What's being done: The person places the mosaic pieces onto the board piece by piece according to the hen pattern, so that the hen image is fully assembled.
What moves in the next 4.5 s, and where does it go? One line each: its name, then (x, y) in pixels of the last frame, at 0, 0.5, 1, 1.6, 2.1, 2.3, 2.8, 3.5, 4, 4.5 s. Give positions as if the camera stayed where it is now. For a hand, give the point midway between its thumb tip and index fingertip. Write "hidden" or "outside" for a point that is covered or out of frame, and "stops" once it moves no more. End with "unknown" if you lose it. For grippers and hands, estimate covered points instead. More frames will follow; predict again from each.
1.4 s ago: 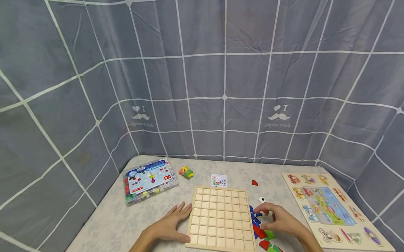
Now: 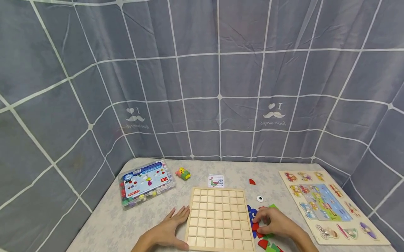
red quarter-circle mosaic piece: (255, 227) (251, 220) (230, 208) (213, 200) (207, 198) (205, 198) stops
right hand: (253, 228) (247, 221) (228, 211) (210, 202) (205, 201) (203, 201) (202, 201) (201, 202) (206, 201) (227, 197)

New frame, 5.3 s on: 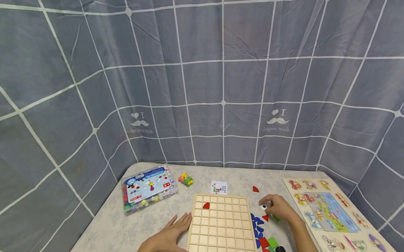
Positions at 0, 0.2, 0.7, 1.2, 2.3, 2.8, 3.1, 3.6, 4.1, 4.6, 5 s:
white round eye mosaic piece: (264, 206) (264, 207) (264, 208) (265, 208) (265, 209) (262, 205) (256, 205) (242, 204) (230, 207) (223, 208) (219, 207)
right hand: (261, 209) (261, 209) (260, 209) (261, 211) (262, 212) (257, 209) (252, 208) (238, 207) (227, 210) (220, 211) (215, 211)

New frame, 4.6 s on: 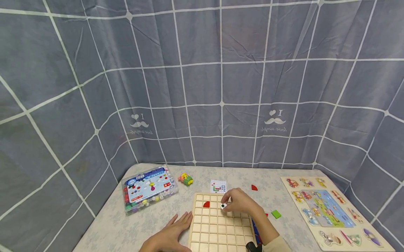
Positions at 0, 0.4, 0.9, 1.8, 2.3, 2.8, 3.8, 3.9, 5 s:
white round eye mosaic piece: (223, 206) (219, 205) (210, 212) (206, 210) stops
right hand: (220, 209) (216, 209) (207, 216) (203, 214) (203, 214) (203, 214) (208, 212) (211, 210) (251, 209)

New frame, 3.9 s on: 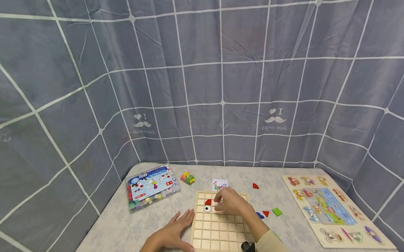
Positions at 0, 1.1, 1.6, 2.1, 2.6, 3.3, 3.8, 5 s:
right hand: (213, 208) (252, 206) (258, 205) (262, 210) (264, 216) (265, 216) (265, 216) (259, 213)

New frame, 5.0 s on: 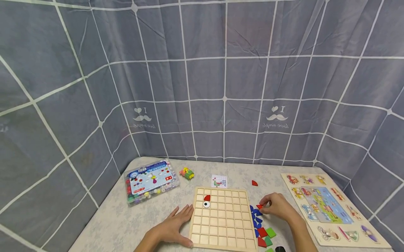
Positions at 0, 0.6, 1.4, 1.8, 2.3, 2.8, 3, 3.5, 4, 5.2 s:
red triangle mosaic piece: (259, 206) (249, 206) (219, 205) (210, 205) (201, 204) stops
right hand: (258, 210) (246, 209) (217, 208) (207, 208) (199, 207) (198, 208) (198, 208) (199, 208) (207, 205) (257, 211)

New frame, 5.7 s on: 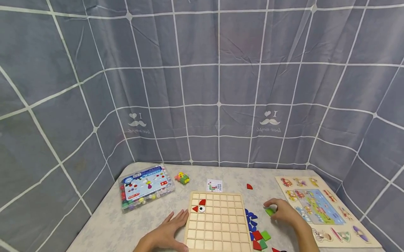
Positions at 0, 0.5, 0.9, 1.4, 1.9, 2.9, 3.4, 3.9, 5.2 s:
light green square mosaic piece: (270, 211) (271, 214) (270, 213) (269, 214) (266, 212) (230, 210) (215, 210) (204, 212) (202, 215)
right hand: (266, 214) (268, 215) (269, 216) (269, 216) (265, 216) (230, 212) (214, 214) (204, 216) (201, 219)

